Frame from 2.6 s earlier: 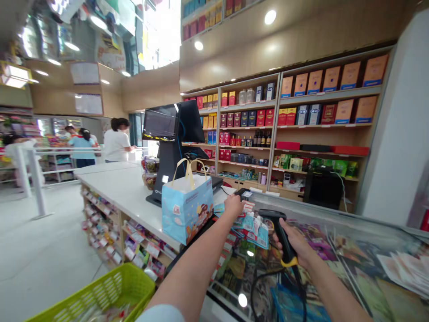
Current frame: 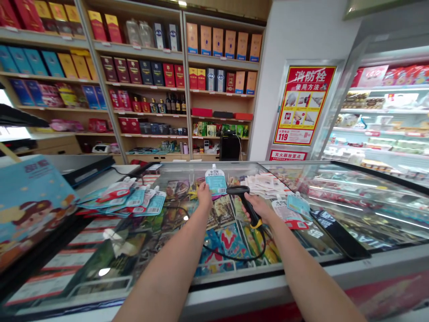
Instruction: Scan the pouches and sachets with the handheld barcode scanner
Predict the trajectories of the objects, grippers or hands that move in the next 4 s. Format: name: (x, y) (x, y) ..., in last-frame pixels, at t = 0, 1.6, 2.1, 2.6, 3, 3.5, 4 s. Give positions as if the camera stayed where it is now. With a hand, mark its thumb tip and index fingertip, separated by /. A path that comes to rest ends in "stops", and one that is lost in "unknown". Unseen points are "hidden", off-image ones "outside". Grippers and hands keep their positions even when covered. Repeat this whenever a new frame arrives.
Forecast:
black and yellow barcode scanner: (245, 202) (189, 197) (152, 200) (163, 198) (208, 193) (277, 193) (273, 195)
light blue spouted pouch: (216, 182) (167, 178) (121, 188) (126, 189) hidden hidden hidden
left hand: (208, 181)/(210, 182) (156, 180)/(160, 179) (102, 192)/(108, 190) (105, 191)/(111, 190) (162, 181)/(164, 181) unknown
right hand: (242, 192)/(242, 202) (187, 187)/(183, 200) (147, 188)/(145, 200) (162, 188)/(158, 202) (207, 182)/(202, 195) (279, 184)/(268, 191) (276, 185)/(264, 192)

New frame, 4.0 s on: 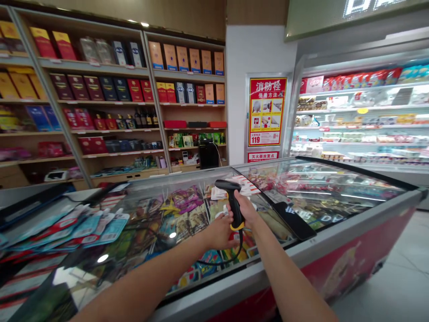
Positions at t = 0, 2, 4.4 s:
black and yellow barcode scanner: (233, 199) (220, 203) (99, 230)
red and white spouted pouch: hidden (203, 218) (67, 217)
left hand: (235, 248)/(237, 231) (197, 215)/(195, 215) (53, 219)/(64, 211)
right hand: (233, 188)/(226, 197) (219, 193)/(216, 202) (97, 216)/(94, 232)

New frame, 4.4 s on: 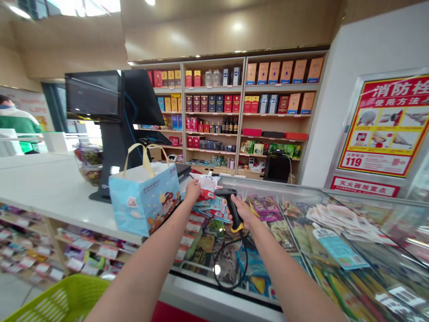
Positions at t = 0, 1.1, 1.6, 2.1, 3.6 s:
black and yellow barcode scanner: (231, 205) (312, 216) (345, 223) (340, 224) (326, 233)
light blue spouted pouch: (340, 249) hidden hidden hidden (294, 208)
left hand: (199, 185)/(202, 182) (298, 231)/(288, 225) (323, 238)/(310, 225) unknown
right hand: (231, 194)/(228, 205) (312, 206)/(304, 214) (348, 214)/(337, 220) (343, 214)/(331, 220) (322, 221)/(319, 232)

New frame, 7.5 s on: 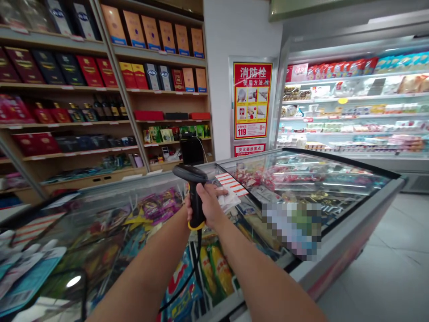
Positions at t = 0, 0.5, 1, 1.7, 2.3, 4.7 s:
black and yellow barcode scanner: (194, 190) (201, 191) (219, 199) (221, 206) (177, 220) outside
pale pink flat sachet: hidden hidden (198, 199) (188, 187) (161, 200) outside
right hand: (196, 183)/(187, 187) (204, 181)/(195, 189) (228, 188)/(218, 194) (227, 201)/(219, 209) (171, 210)/(174, 222) outside

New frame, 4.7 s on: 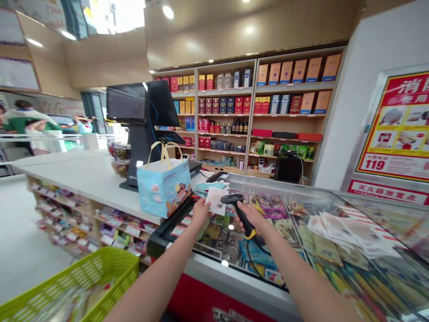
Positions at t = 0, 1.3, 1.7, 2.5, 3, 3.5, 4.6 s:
black and yellow barcode scanner: (240, 211) (344, 210) (372, 222) (334, 204) (317, 213) (315, 217) (297, 212)
pale pink flat sachet: (217, 200) (195, 210) stops
pale pink flat sachet: hidden hidden (347, 216) (295, 199) (286, 193) hidden (271, 190)
left hand: (208, 204)/(208, 202) (325, 214)/(330, 214) (348, 221)/(338, 217) (282, 194)/(283, 194) (278, 198)/(277, 198) unknown
right hand: (236, 201)/(236, 212) (344, 201)/(338, 212) (377, 214)/(362, 218) (337, 194)/(330, 203) (316, 203)/(312, 211) (312, 206)/(311, 216) (293, 201)/(294, 215)

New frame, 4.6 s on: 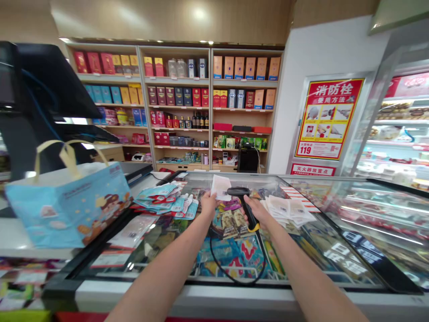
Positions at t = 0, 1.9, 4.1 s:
black and yellow barcode scanner: (245, 205) (281, 194) (266, 201)
pale pink flat sachet: (221, 187) (139, 224) (139, 224)
left hand: (217, 193)/(218, 190) (273, 207)/(268, 200) unknown
right hand: (242, 195)/(242, 208) (281, 184)/(274, 191) (264, 193)/(261, 201)

